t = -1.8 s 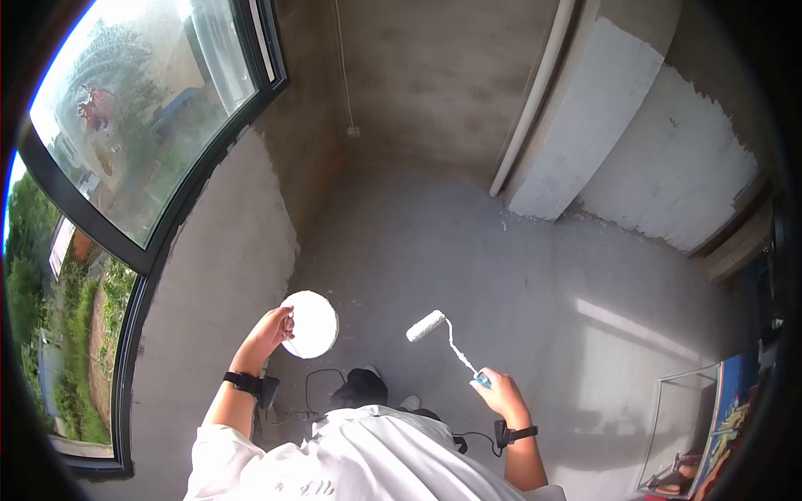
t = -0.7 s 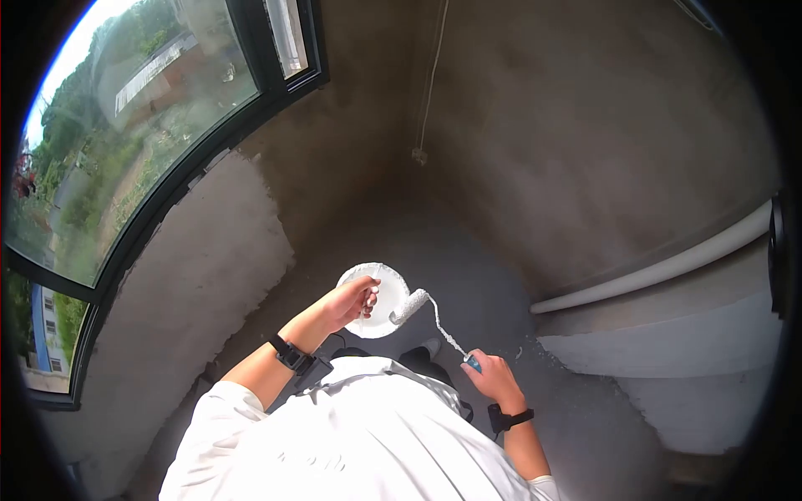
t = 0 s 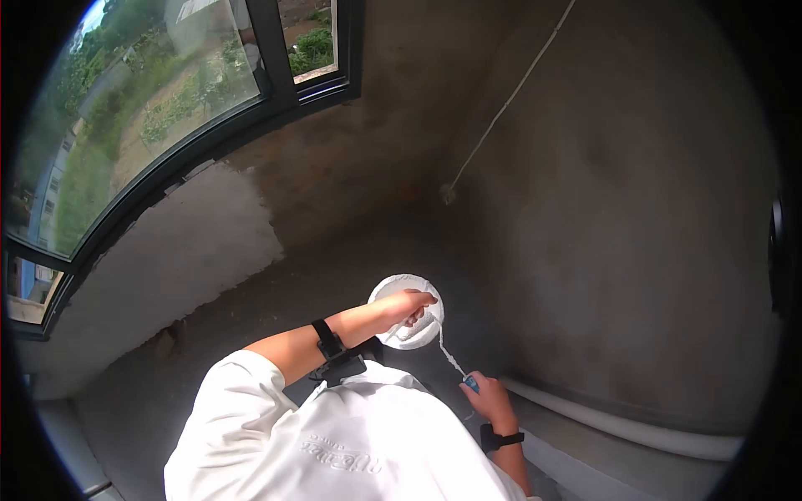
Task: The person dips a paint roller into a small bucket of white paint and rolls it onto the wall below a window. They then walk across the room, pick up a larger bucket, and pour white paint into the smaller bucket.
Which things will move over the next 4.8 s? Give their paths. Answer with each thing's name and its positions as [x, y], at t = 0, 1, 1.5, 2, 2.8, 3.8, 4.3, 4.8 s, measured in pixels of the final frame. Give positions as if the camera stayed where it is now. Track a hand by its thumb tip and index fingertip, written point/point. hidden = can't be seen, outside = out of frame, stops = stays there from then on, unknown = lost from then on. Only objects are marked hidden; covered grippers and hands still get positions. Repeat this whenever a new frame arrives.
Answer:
small white paint bucket: [406, 312] hidden hidden [403, 207] [336, 253] [337, 287] [350, 300] [328, 307]
paint roller with blue handle: [442, 346] hidden hidden [447, 197] [340, 253] [384, 273] [380, 275] [365, 284]
left hand: [432, 300]/[426, 312] [487, 151]/[483, 161] [497, 153]/[494, 162] [425, 170]/[424, 192] [282, 269]/[307, 259] [328, 279]/[342, 272] [317, 307]/[332, 298] [306, 305]/[319, 295]
right hand: [462, 382]/[470, 376] [502, 174]/[496, 172] [498, 171]/[496, 169] [478, 195]/[477, 186] [382, 233]/[387, 233] [439, 262]/[441, 248] [412, 267]/[428, 255] [417, 267]/[412, 256]

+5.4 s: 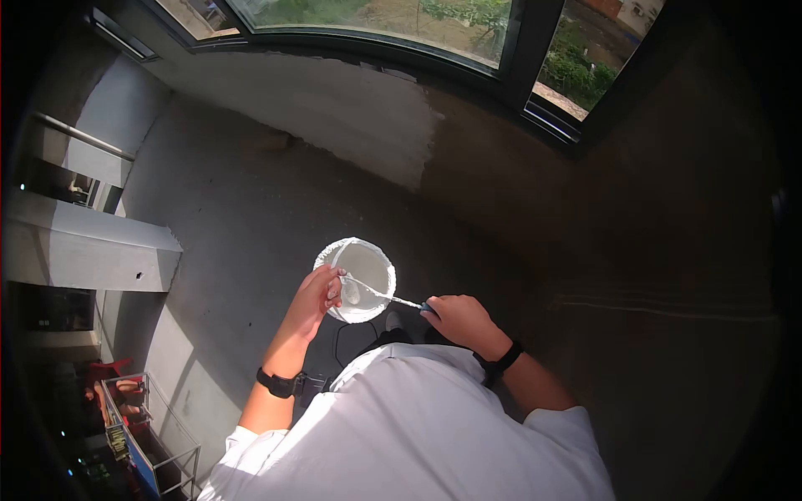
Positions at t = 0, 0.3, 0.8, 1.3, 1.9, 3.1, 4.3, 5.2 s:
small white paint bucket: [355, 281] [360, 283] [380, 282] [395, 287] [409, 294] [421, 301] [403, 300] [372, 246]
paint roller with blue handle: [381, 296] [396, 294] [415, 295] [430, 303] [439, 310] [453, 308] [434, 321] [411, 308]
left hand: [333, 270]/[345, 277] [343, 271]/[347, 284] [355, 270]/[368, 280] [361, 264]/[376, 276] [373, 266]/[390, 279] [384, 267]/[401, 280] [377, 266]/[392, 284] [348, 204]/[375, 230]
right hand: [426, 314]/[439, 315] [443, 312]/[452, 311] [460, 321]/[470, 321] [471, 333]/[481, 332] [477, 345]/[485, 343] [487, 351]/[492, 348] [463, 369]/[470, 369] [412, 368]/[420, 366]

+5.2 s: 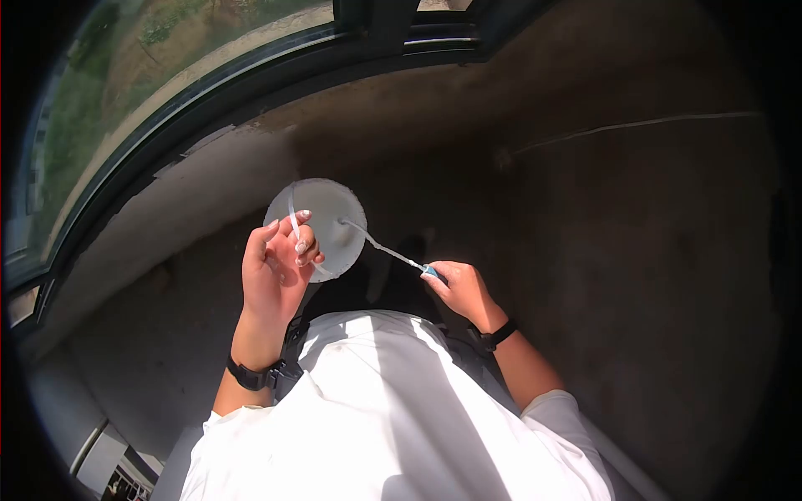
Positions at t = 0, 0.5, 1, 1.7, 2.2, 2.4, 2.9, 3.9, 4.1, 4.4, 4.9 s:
small white paint bucket: [317, 229] [275, 250] [191, 263] [254, 281] [261, 295] [260, 298] [257, 309] [253, 317] [254, 315] [250, 323] [266, 331]
paint roller with blue handle: [378, 247] [380, 232] [311, 199] [390, 177] [340, 154] [410, 149] [342, 154] [325, 155] [389, 150] [405, 150] [497, 146]
left hand: [274, 223]/[307, 219] [232, 237]/[267, 233] [166, 246]/[183, 246] [227, 271]/[236, 276] [236, 288]/[244, 294] [234, 298]/[244, 301] [231, 307]/[240, 309] [226, 314]/[235, 317] [228, 313]/[237, 316] [222, 322]/[231, 324] [232, 335]/[244, 339]
right hand: [426, 277]/[429, 271] [446, 276]/[449, 264] [365, 264]/[385, 256] [436, 275]/[456, 269] [401, 221]/[420, 216] [459, 226]/[475, 225] [401, 217]/[420, 210] [394, 215]/[418, 210] [448, 222]/[467, 216] [463, 219]/[480, 217] [536, 213]/[546, 213]

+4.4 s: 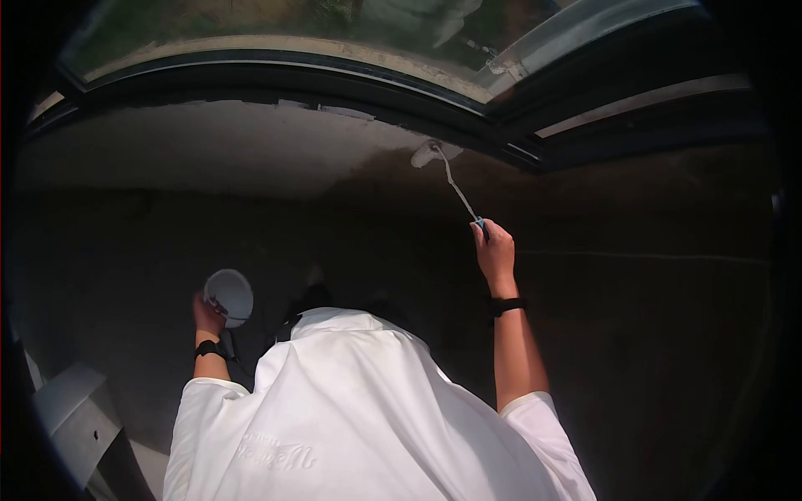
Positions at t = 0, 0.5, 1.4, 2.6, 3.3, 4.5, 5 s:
small white paint bucket: [228, 298] [242, 310] [261, 322] [275, 333] [277, 347] [198, 316] [192, 309]
paint roller with blue handle: [452, 183] [487, 196] [474, 184] [501, 193] [515, 203] [431, 172] [420, 169]
left hand: [198, 289]/[208, 294] [206, 305]/[218, 312] [212, 325]/[227, 329] [227, 340]/[244, 343] [229, 359]/[246, 360] [167, 318]/[178, 323] [163, 307]/[173, 314]
right hand: [474, 224]/[480, 226] [499, 236]/[503, 238] [489, 220]/[494, 224] [510, 226]/[510, 229] [523, 234]/[524, 238] [453, 216]/[460, 222] [441, 215]/[447, 219]

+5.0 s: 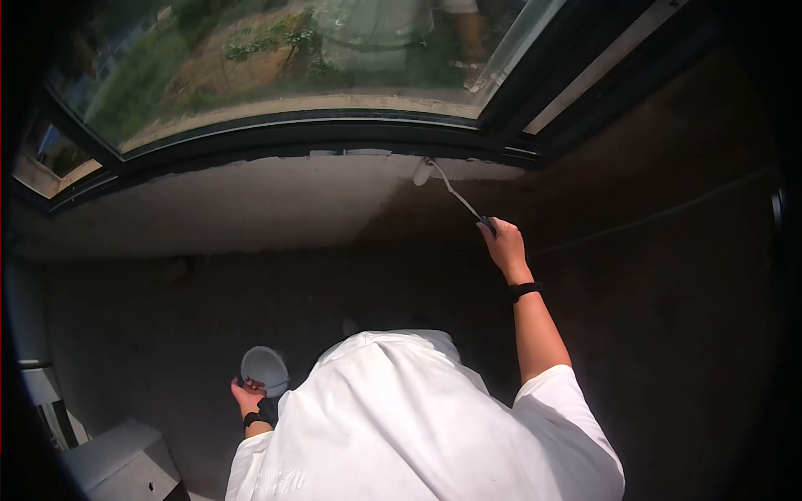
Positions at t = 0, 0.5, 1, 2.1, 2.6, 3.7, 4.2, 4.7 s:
small white paint bucket: [264, 372] [264, 376] [264, 377] [317, 390] [326, 393] [325, 386] [321, 389] [327, 393]
paint roller with blue handle: [451, 190] [441, 191] [463, 200] [477, 201] [461, 203] [493, 206] stops
left hand: [234, 375]/[246, 379] [234, 378]/[244, 381] [233, 383]/[244, 388] [276, 408]/[291, 408] [283, 415]/[299, 412] [284, 409]/[300, 407] [280, 408]/[296, 407] [278, 407]/[294, 405]
right hand: [482, 224]/[488, 226] [473, 221]/[481, 224] [487, 228]/[494, 230] [501, 223]/[503, 222] [481, 225]/[481, 227] [511, 230]/[512, 234] [519, 231]/[519, 235] [518, 228]/[518, 230]

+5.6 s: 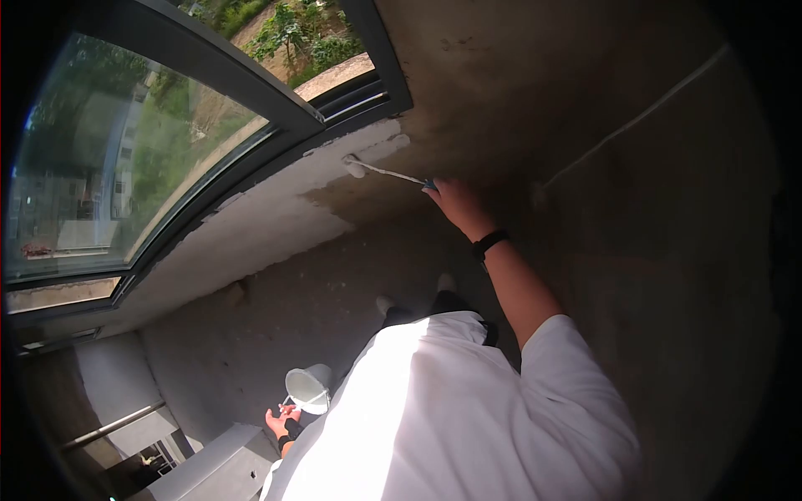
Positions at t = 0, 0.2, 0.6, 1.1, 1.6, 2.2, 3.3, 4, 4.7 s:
small white paint bucket: [308, 390] [309, 389] [305, 390] [306, 393] [291, 392] [298, 398] [300, 402] [299, 408] [265, 402]
paint roller with blue handle: [385, 172] [430, 158] [413, 162] [402, 165] [425, 176] [426, 174] [424, 182] [411, 189] [406, 358]
left hand: [266, 409]/[278, 406] [265, 406]/[277, 403] [265, 409]/[276, 406] [259, 411]/[272, 407] [248, 412]/[260, 409] [253, 419]/[266, 415] [255, 424]/[269, 419] [258, 422]/[270, 419] [250, 390]/[256, 395]
right hand: [429, 189]/[442, 191] [465, 182]/[477, 185] [452, 182]/[465, 184] [440, 185]/[451, 187] [453, 215]/[455, 225] [439, 214]/[439, 228] [431, 215]/[431, 231] [416, 221]/[415, 239] [408, 386]/[401, 400]

